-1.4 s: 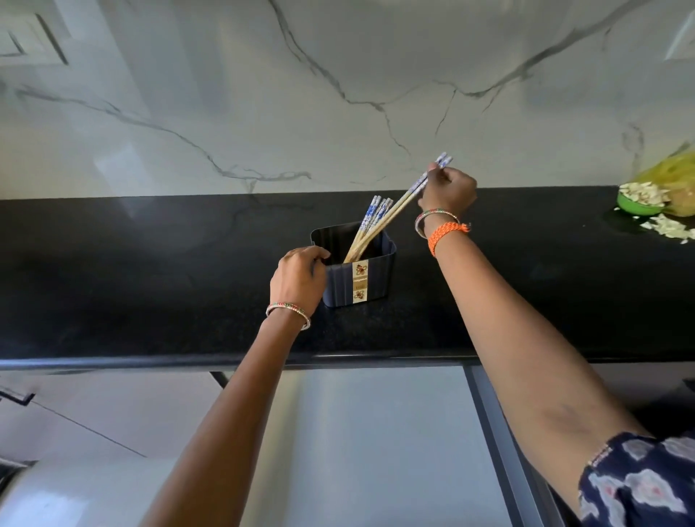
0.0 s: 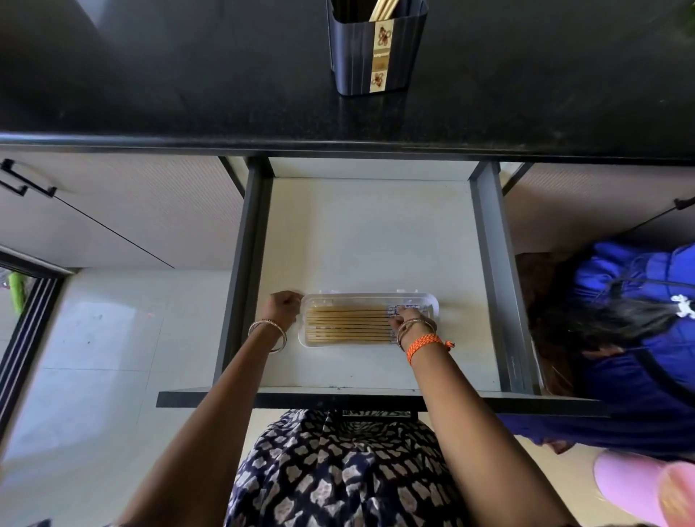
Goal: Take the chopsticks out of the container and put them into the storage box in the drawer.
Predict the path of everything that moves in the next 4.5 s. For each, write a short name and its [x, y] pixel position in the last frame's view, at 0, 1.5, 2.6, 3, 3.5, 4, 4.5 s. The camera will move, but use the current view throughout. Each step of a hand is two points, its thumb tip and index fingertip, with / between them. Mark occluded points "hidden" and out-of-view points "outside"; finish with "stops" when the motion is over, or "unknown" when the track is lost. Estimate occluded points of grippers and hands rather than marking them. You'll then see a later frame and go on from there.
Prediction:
pair of wooden chopsticks with blue-white ends: hidden [399, 6] [401, 213] [362, 315] hidden hidden hidden
pair of wooden chopsticks with blue-white ends: hidden hidden hidden hidden hidden outside [394, 7]
left hand: [293, 305]/[304, 304] [356, 22]/[361, 18] [305, 249]/[317, 235] [293, 307]/[297, 295] [287, 298]/[292, 280] [343, 78]/[350, 53] [354, 20]/[356, 21]
right hand: [400, 311]/[401, 311] outside [456, 224]/[460, 212] [420, 311]/[414, 305] unknown

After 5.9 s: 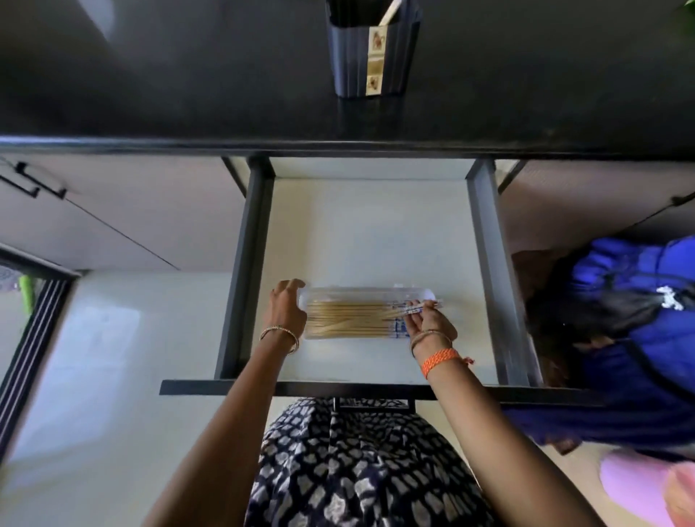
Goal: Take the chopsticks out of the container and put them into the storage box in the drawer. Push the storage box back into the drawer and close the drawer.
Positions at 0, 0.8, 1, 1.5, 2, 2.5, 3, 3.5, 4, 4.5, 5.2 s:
pair of wooden chopsticks with blue-white ends: [388, 16] [388, 16] [388, 16] [388, 16] [383, 18] outside [365, 302] [359, 310] hidden hidden hidden
clear plastic storage box: [366, 313] [366, 313] [366, 313] [366, 313] [366, 313] [366, 313] [366, 313] [367, 315] [364, 323] [374, 356] [374, 356]
kitchen drawer with beige ribbed front: [371, 277] [371, 277] [371, 277] [371, 277] [371, 277] [371, 277] [371, 277] [371, 277] [371, 277] [372, 276] [370, 213]
left hand: [292, 311]/[303, 284] [282, 304]/[295, 277] [296, 245]/[314, 223] [321, 33]/outside [333, 38]/outside [316, 90]/[307, 64] [289, 295]/[294, 287] [300, 314]/[301, 308] [307, 326]/[304, 310] [340, 374]/[338, 352] [338, 320]/[347, 274]
right hand: [421, 300]/[414, 300] [404, 301]/[398, 294] [403, 253]/[401, 247] [445, 3]/outside outside outside [420, 301]/[420, 290] [409, 312]/[410, 297] [436, 318]/[434, 303] [406, 399]/[409, 386] [387, 324]/[377, 321]

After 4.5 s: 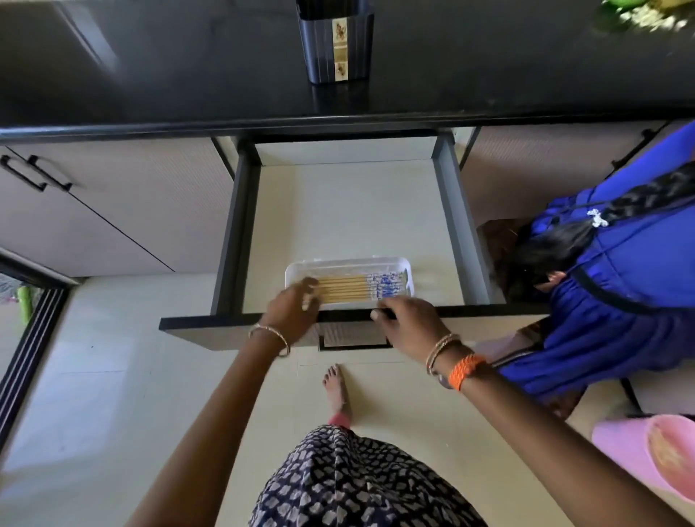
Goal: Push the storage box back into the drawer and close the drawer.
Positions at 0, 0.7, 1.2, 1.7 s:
kitchen drawer with beige ribbed front: [350, 234] [347, 185] [350, 167] [349, 180]
left hand: [320, 299]/[318, 284] [320, 266]/[324, 220] [333, 193]/[332, 190] [330, 164]/[331, 164]
right hand: [378, 312]/[381, 306] [363, 269]/[356, 271] [357, 183]/[353, 189] [355, 167]/[349, 170]

